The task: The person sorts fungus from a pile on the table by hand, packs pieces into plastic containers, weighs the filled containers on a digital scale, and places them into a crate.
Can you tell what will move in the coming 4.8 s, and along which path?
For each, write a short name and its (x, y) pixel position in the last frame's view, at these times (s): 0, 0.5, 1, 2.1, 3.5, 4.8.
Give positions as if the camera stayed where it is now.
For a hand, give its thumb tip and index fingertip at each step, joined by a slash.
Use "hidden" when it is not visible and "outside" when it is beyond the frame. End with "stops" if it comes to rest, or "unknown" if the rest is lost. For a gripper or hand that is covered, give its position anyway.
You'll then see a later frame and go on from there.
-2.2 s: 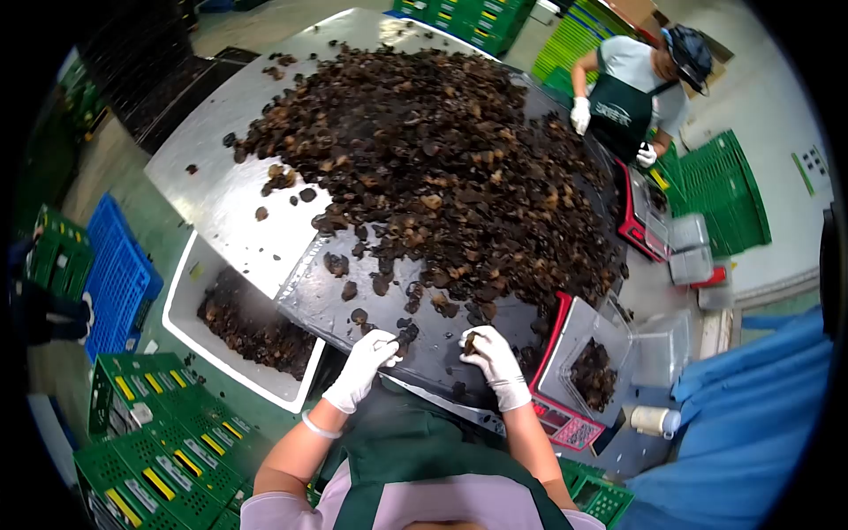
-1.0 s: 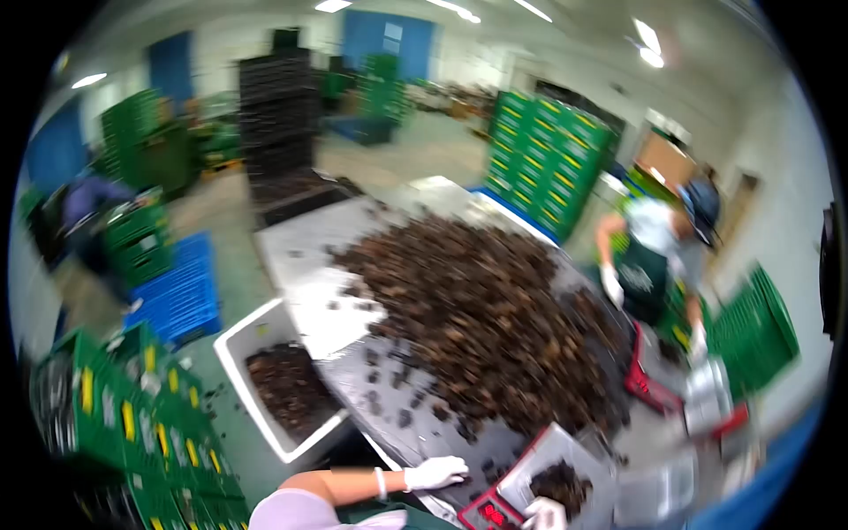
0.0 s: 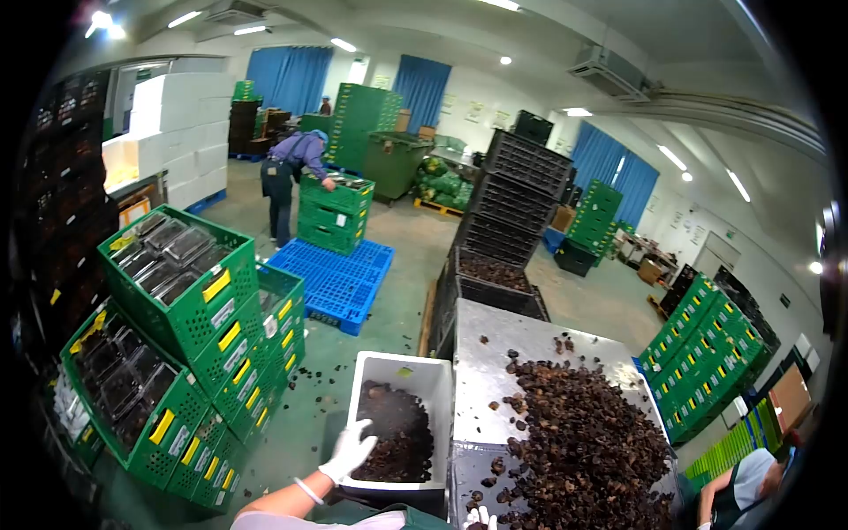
left hand: (375, 439)/(368, 424) (458, 510)/(459, 497) (427, 494)/(439, 485) (459, 489)/(469, 482) outside unknown
right hand: (462, 495)/(449, 489) (457, 487)/(445, 480) (436, 489)/(422, 482) outside unknown

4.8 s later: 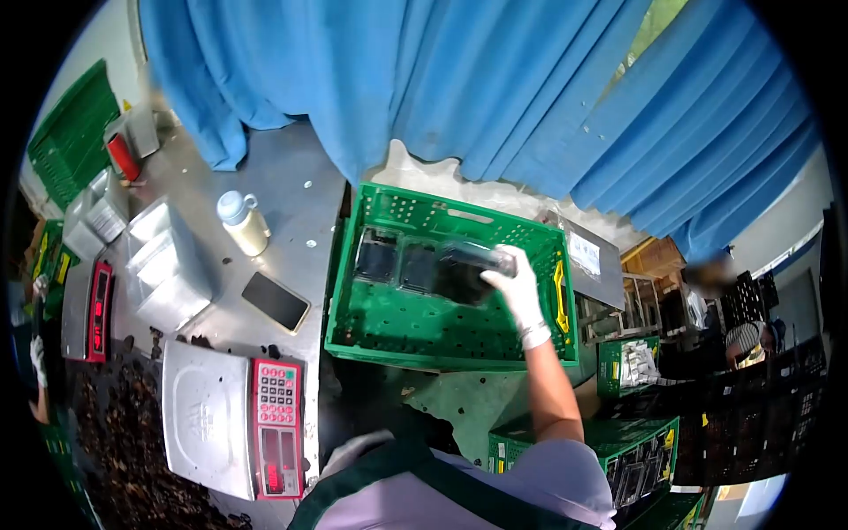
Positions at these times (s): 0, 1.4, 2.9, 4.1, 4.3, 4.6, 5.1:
clear plastic clamshell container: hidden (108, 273) (206, 424) stops
left hand: (376, 449)/(378, 429) outside outside outside outside outside outside
right hand: (479, 278)/(495, 251) (132, 287)/(143, 280) outside outside outside outside outside

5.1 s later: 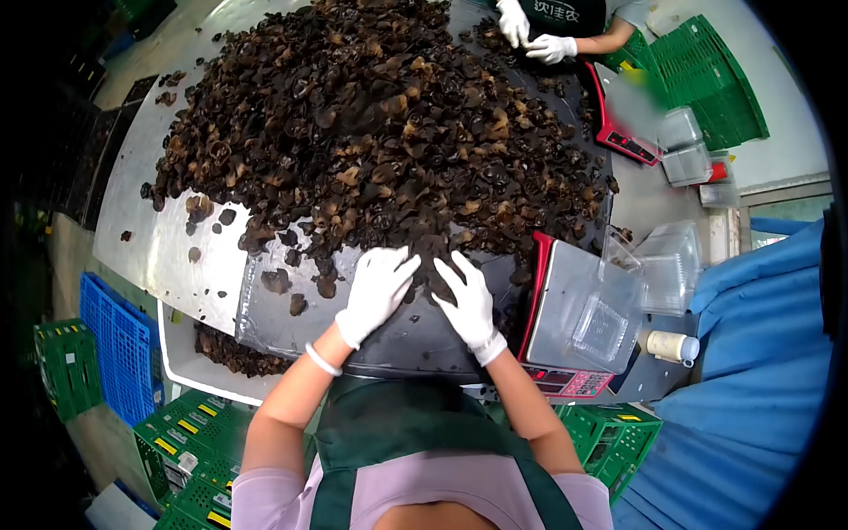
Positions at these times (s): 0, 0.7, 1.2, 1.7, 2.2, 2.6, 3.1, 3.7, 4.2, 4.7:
handful of dark fungus: (439, 276) (465, 338) (465, 329) (548, 334) (604, 340) stops
left hand: (408, 280)/(416, 260) (377, 363)/(378, 348) (391, 340)/(395, 333) (392, 362)/(393, 352) (415, 334)/(402, 329) (372, 356)/(365, 353) (375, 335)/(368, 311) (377, 305)/(372, 281) (372, 315)/(366, 300) (379, 331)/(368, 318)
right hand: (438, 296)/(437, 263) (462, 356)/(472, 327) (457, 328)/(459, 313) (569, 332)/(548, 313) (619, 338)/(629, 326) (428, 330)/(444, 284) (402, 350)/(402, 318) (421, 284)/(418, 249) (449, 320)/(447, 302) (465, 326)/(466, 315)

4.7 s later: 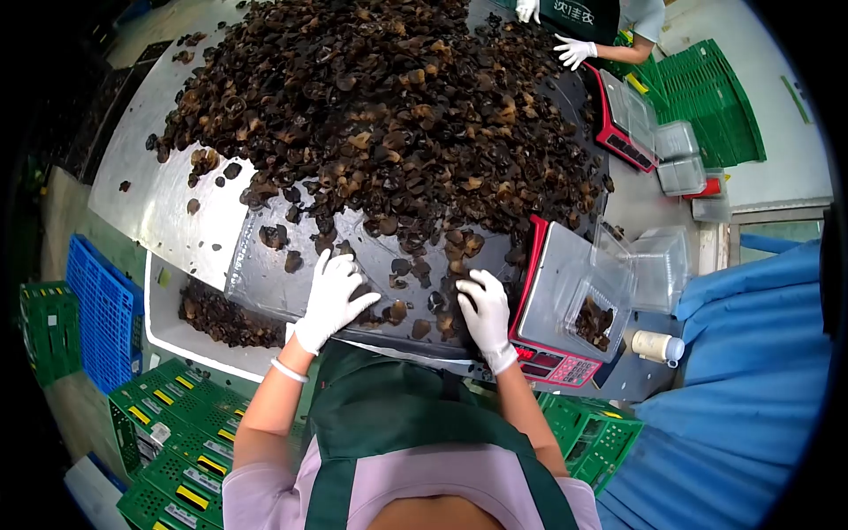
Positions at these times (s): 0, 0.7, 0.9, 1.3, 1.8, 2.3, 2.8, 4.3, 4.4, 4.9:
handful of brown fungus: hidden (362, 300) (362, 300) (362, 300) (391, 308) (388, 292) (385, 267) (422, 249) (441, 250) (570, 279)
handful of dark fungus: hidden (440, 305) (440, 305) (438, 309) (435, 315) (435, 306) (470, 286) (469, 270) (498, 273) (629, 313)
dark fungus scrap: (358, 285) (288, 270) (198, 303) hidden hidden hidden hidden hidden hidden hidden
left hand: (373, 294)/(364, 279) (291, 271)/(287, 260) (215, 300)/(204, 289) (326, 319)/(310, 284) (395, 335)/(397, 289) (393, 312)/(395, 299) (365, 247)/(383, 241) (405, 227)/(431, 212) (427, 229)/(456, 214) (579, 253)/(590, 254)
right hand: (460, 296)/(462, 285) (461, 294)/(463, 276) (445, 290)/(453, 266) (382, 284)/(378, 261) (420, 330)/(434, 285) (431, 312)/(431, 295) (496, 265)/(474, 248) (507, 259)/(489, 236) (534, 264)/(519, 238) (651, 308)/(640, 289)

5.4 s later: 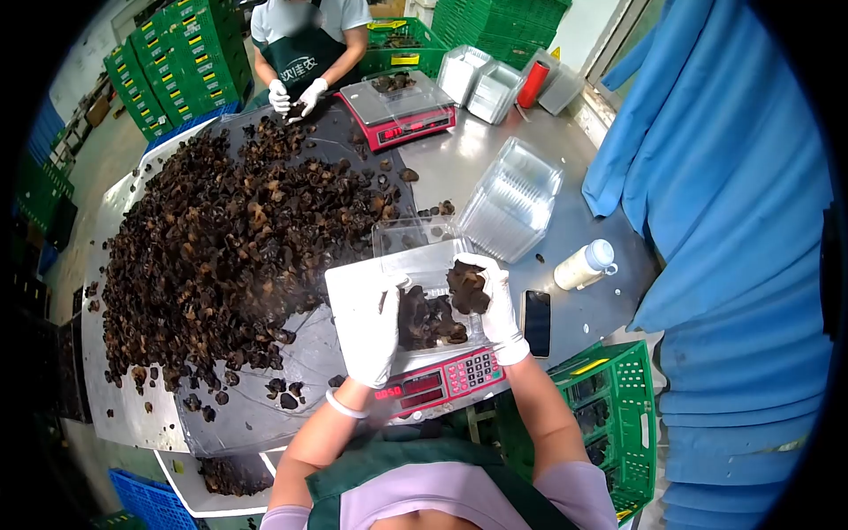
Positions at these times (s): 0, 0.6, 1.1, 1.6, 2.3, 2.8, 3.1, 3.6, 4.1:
handful of dark fungus: (466, 286) (446, 310) (446, 310) hidden hidden hidden hidden hidden hidden
small black fungus clump: hidden (290, 394) (290, 394) (290, 394) (257, 423) (236, 441) (237, 430) (235, 432) (253, 402)
few brown fungus pieces: hidden hidden hidden hidden hidden hidden (256, 396) (251, 397) (277, 385)
left hand: (391, 294)/(391, 285) (276, 382)/(282, 374) (253, 418)/(257, 409) (242, 458)/(242, 452) (254, 443)/(251, 436) (220, 447)/(221, 440) (216, 432)/(221, 426) (214, 432)/(219, 426) (224, 404)/(238, 396)
right hand: (497, 274)/(463, 261) (512, 276)/(464, 285) (465, 239)/(457, 235) (424, 288)/(420, 277) (262, 406)/(251, 394) (253, 366)/(246, 358) (263, 372)/(260, 366) (245, 391)/(241, 385) (284, 372)/(267, 369)

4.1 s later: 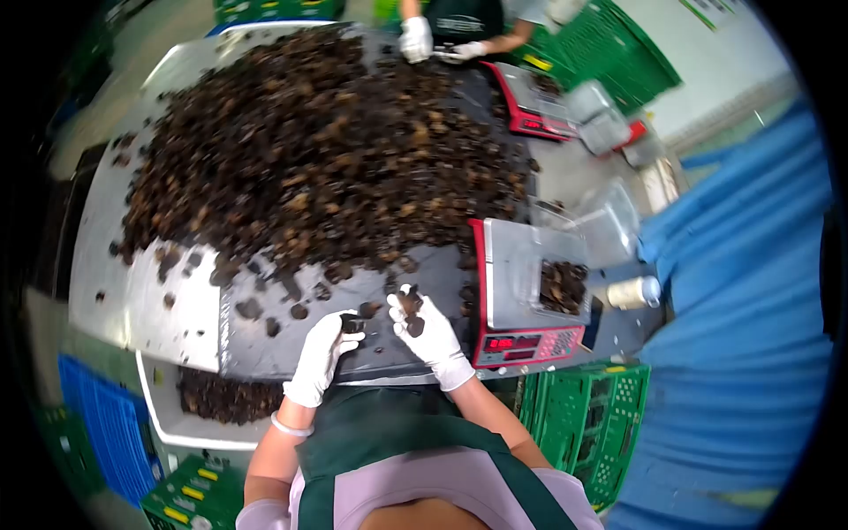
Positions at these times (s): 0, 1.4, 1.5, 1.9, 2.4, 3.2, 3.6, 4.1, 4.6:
clear plastic clamshell container: (562, 286) (533, 284) (535, 282) (548, 287) (544, 292) (638, 389) (599, 409) (567, 399) (567, 399)
small black fungus clump: (351, 325) (517, 265) (536, 254) hidden hidden hidden hidden hidden hidden
left hand: (337, 320)/(351, 314) (543, 277)/(541, 264) (557, 270)/(554, 257) (512, 288)/(511, 280) (529, 314)/(527, 308) (597, 358)/(608, 347) (576, 380)/(585, 373) (564, 363)/(567, 354) (432, 366)/(431, 355)
right hand: (428, 299)/(405, 292) (583, 246)/(589, 234) (586, 244)/(589, 231) (594, 305)/(600, 298) (574, 326)/(568, 325) (638, 412)/(657, 406) (611, 421)/(611, 420) (584, 423)/(583, 419) (585, 409)/(580, 420)

